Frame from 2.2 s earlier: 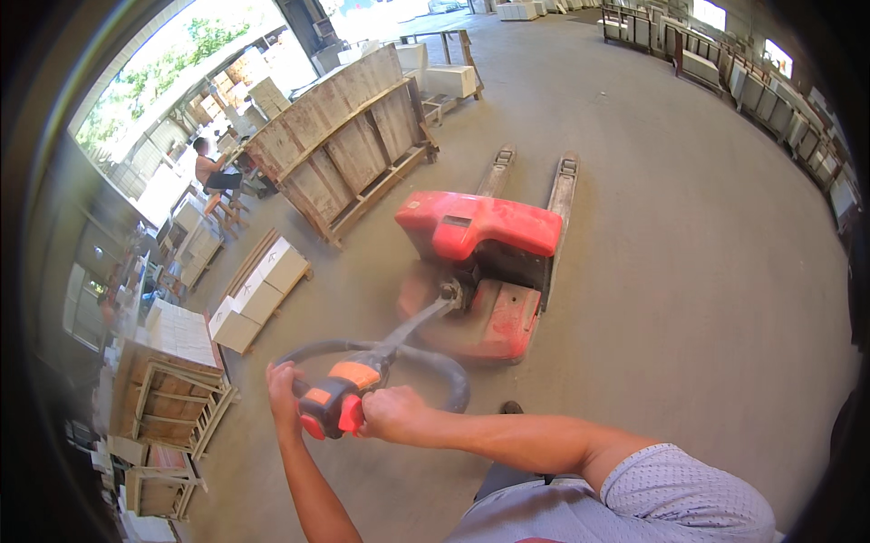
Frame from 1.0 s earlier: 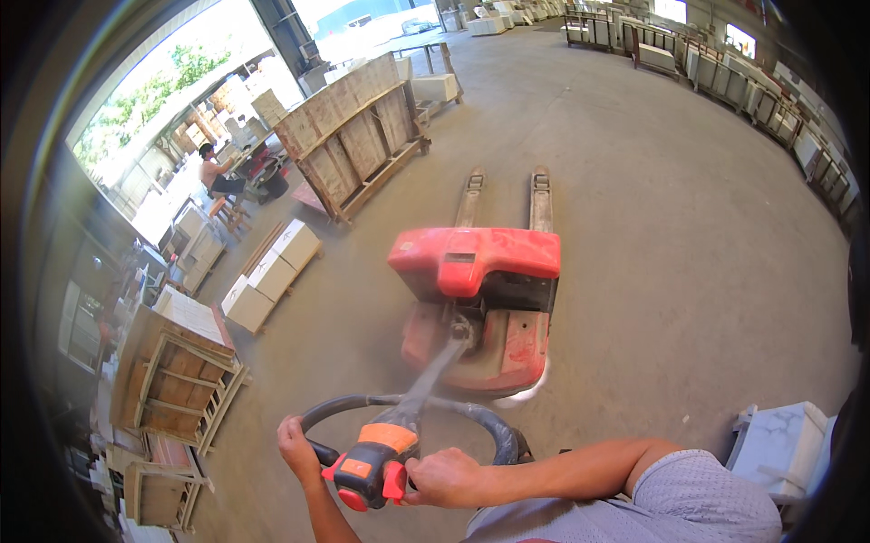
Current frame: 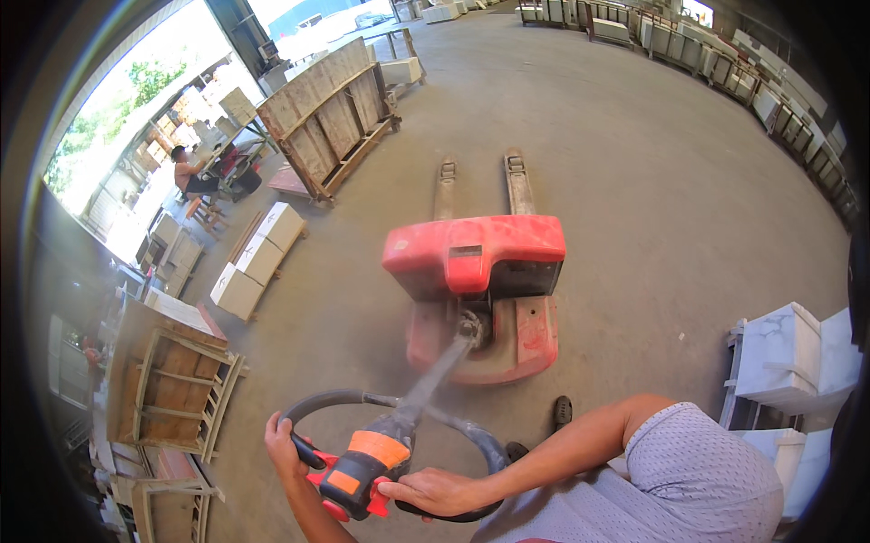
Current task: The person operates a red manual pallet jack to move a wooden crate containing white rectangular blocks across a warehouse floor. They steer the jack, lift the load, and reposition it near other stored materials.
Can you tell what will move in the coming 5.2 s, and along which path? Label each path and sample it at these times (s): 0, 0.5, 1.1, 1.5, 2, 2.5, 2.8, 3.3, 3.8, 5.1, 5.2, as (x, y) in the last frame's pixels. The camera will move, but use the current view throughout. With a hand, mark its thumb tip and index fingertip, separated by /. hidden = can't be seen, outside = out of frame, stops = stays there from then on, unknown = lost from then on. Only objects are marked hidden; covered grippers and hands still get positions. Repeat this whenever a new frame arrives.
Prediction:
red pallet jack: (470, 289) (461, 284) (480, 262) (492, 232) (517, 209) (542, 179) (600, 147) (620, 121) (658, 104) (665, 73) (664, 71)
left hand: (283, 421)/(279, 411) (264, 376)/(264, 366) (280, 332)/(281, 324) (308, 265)/(310, 260) (360, 199)/(364, 194) (389, 164)/(390, 160) (493, 137)/(492, 141) (582, 137)/(561, 146) (644, 123)/(634, 133) (696, 113)/(681, 110) (696, 111)/(683, 108)
right hand: (380, 485)/(404, 507) (323, 457)/(347, 483) (308, 420)/(322, 446) (315, 348)/(318, 372) (358, 258)/(355, 289) (428, 189)/(418, 229) (565, 154)/(561, 196) (632, 163)/(635, 189) (696, 142)/(701, 161) (714, 101)/(720, 113) (713, 98)/(718, 109)

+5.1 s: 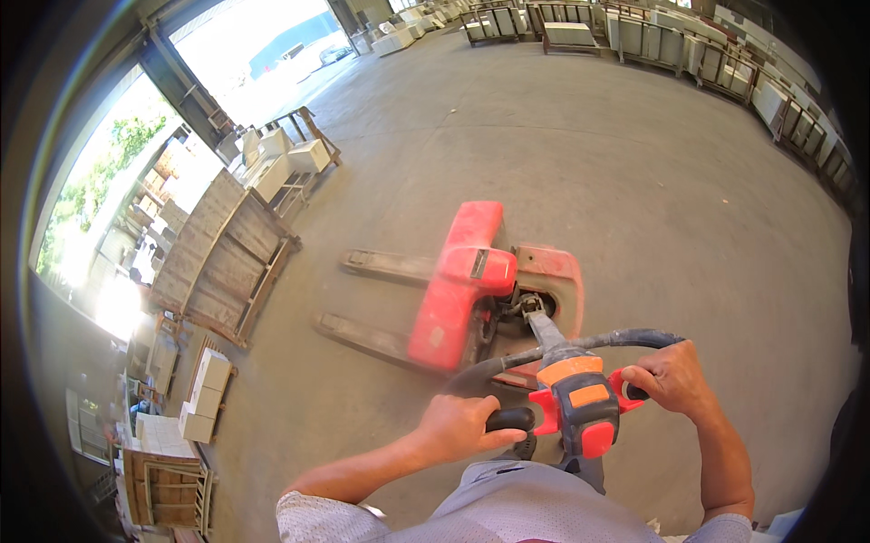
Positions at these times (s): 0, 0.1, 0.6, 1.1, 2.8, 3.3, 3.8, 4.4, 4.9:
red pallet jack: (487, 288) (495, 269) (505, 199) (463, 172) (340, 192) (302, 225) (267, 257) (242, 268) (228, 265)
left hand: (517, 437)/(489, 416) (535, 417)/(506, 399) (604, 302)/(570, 311) (594, 214)/(577, 232) (380, 214)/(391, 225) (326, 296)/(346, 303) (260, 348)/(276, 356) (226, 359)/(236, 363) (217, 341)/(226, 346)
right hand: (625, 368)/(639, 381) (634, 342)/(648, 354) (639, 233)/(649, 232) (593, 155)/(593, 152) (376, 163)/(385, 166) (347, 219)/(363, 225) (290, 277)/(311, 277) (249, 302)/(271, 302) (242, 296)/(245, 294)

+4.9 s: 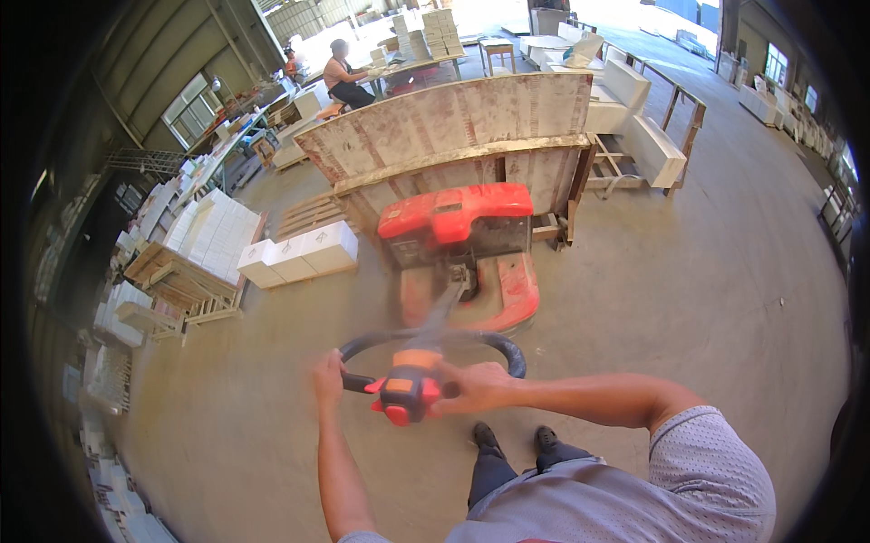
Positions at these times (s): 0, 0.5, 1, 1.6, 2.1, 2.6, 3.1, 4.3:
red pallet jack: (457, 247) (436, 228) (430, 232) (424, 239) (414, 259) (428, 277) (464, 289) (512, 303)
large rusty A-frame slab rack: (451, 153) (451, 153) (451, 153) (451, 153) (451, 153) (451, 153) (451, 192) (516, 208)
left hand: (332, 351)/(342, 366) (354, 334)/(358, 349) (352, 333)/(357, 348) (362, 335)/(361, 347) (376, 341)/(376, 357) (379, 344)/(380, 359) (377, 352)/(380, 366) (428, 427)/(427, 439)
right hand: (435, 413)/(442, 365) (447, 386)/(448, 339) (448, 386)/(452, 339) (443, 382)/(445, 336) (460, 399)/(456, 347) (477, 397)/(463, 351) (475, 416)/(465, 369) (549, 457)/(529, 421)

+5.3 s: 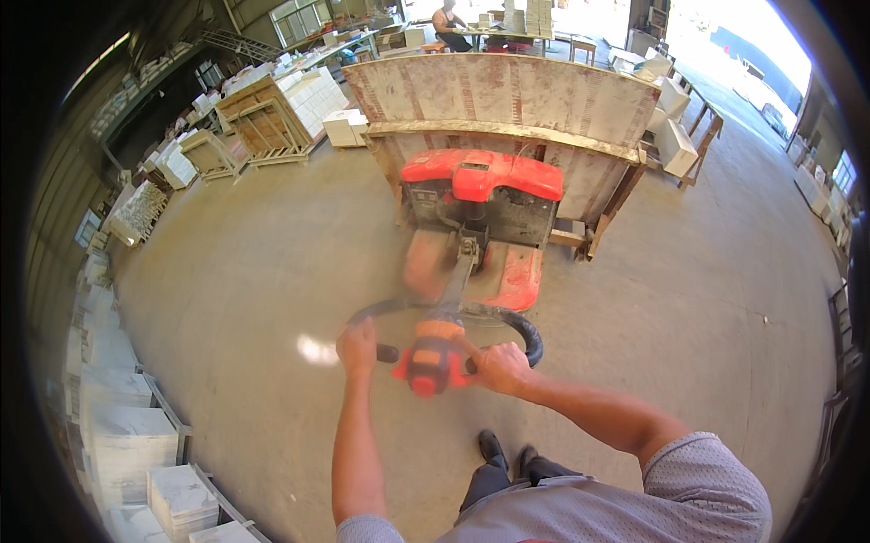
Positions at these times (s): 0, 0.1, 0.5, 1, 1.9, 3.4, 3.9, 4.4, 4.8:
red pallet jack: (473, 217) (534, 210) (590, 256) (624, 345) (192, 487) outside outside outside (138, 473)
large rusty A-frame slab rack: (496, 136) (542, 134) (596, 131) (627, 140) (251, 312) (206, 495) (202, 542) outside (149, 401)
left hand: (371, 319)/(369, 332) (418, 314)/(415, 330) (428, 404)/(428, 420) (393, 517)/(394, 518) (203, 509)/(213, 512) outside outside outside (143, 478)/(148, 481)
right hand: (467, 375)/(463, 333) (525, 371)/(518, 328) (586, 457)/(577, 406) outside/(560, 527) outside outside outside unknown

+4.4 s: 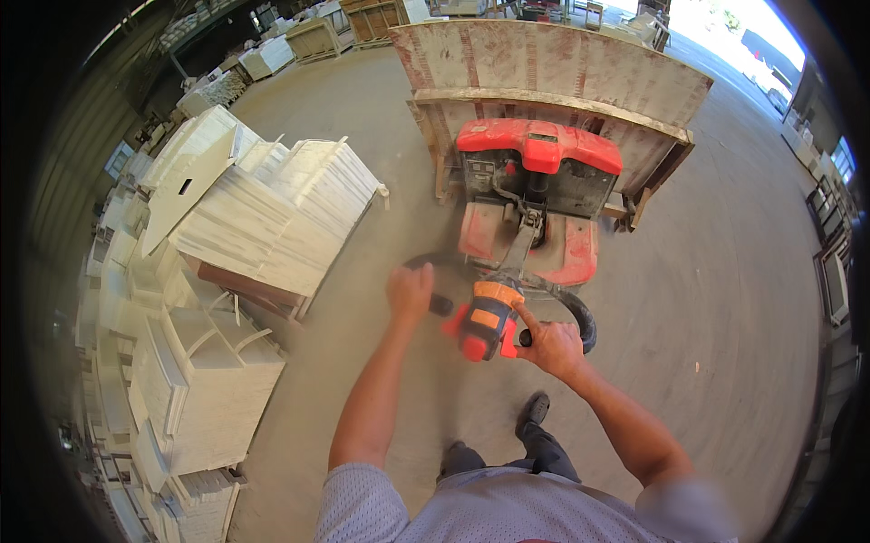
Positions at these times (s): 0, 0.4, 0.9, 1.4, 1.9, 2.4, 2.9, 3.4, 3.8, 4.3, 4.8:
red pallet jack: (537, 187) (376, 133) (465, 19) (435, 25) (438, 27) (503, 37) (476, 55) (543, 16) outside outside hidden
large rusty A-frame slab rack: (549, 109) (381, 87) outside outside outside (509, 7) (481, 20) outside outside hidden hidden
left hand: (427, 264)/(422, 280) (324, 183)/(322, 195) (386, 60)/(381, 71) (370, 63)/(366, 73) (383, 60)/(380, 70) (448, 66)/(446, 78) (420, 97)/(417, 107) (415, 64)/(413, 85) (381, 65)/(378, 100) (233, 158)/(239, 267) unknown
right hand: (513, 347)/(515, 300) (355, 229)/(363, 199) (426, 80)/(434, 62) (401, 79)/(410, 63) (427, 76)/(429, 63) (506, 96)/(504, 78) (475, 125)/(473, 103) (513, 107)/(512, 77) (539, 132)/(535, 88) outside/(727, 357) unknown

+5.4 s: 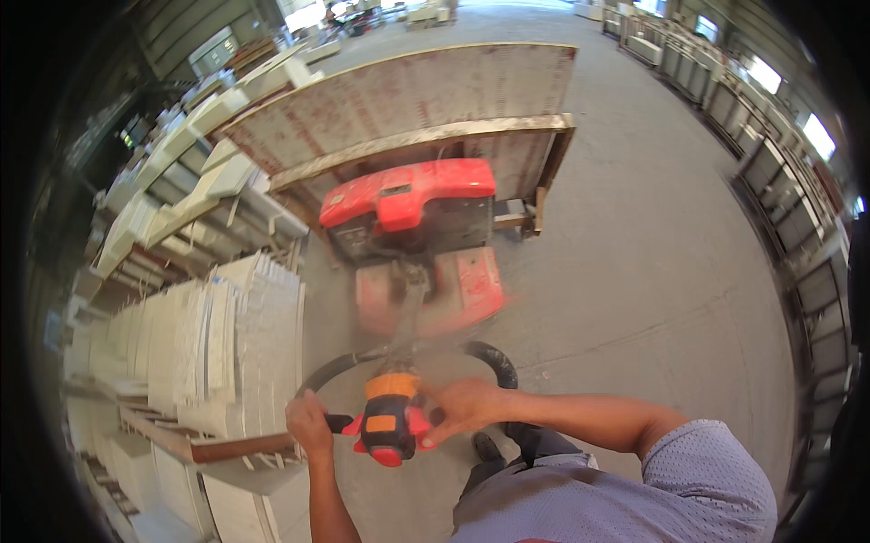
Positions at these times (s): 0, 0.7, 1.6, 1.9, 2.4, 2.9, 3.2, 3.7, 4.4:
red pallet jack: (408, 238) (407, 236) (465, 238) (473, 282) (413, 330) (412, 325) (432, 328) (460, 320) (532, 369)
large rusty A-frame slab rack: (415, 141) (413, 128) (479, 112) (479, 136) (416, 213) (416, 206) (428, 147) stops
left hand: (309, 392)/(322, 412) (299, 379)/(312, 401) (301, 433)/(320, 453) (308, 461)/(327, 477) (314, 463)/(326, 475) (331, 473)/(336, 478) (340, 471)/(346, 477) (353, 473)/(354, 479) outside
right hand: (434, 445)/(426, 379) (429, 441)/(414, 372) (477, 507)/(473, 441) (485, 521)/(473, 460) (450, 531)/(437, 455) (455, 529)/(442, 466) (468, 520)/(453, 466) (483, 518)/(464, 465) outside/(542, 522)

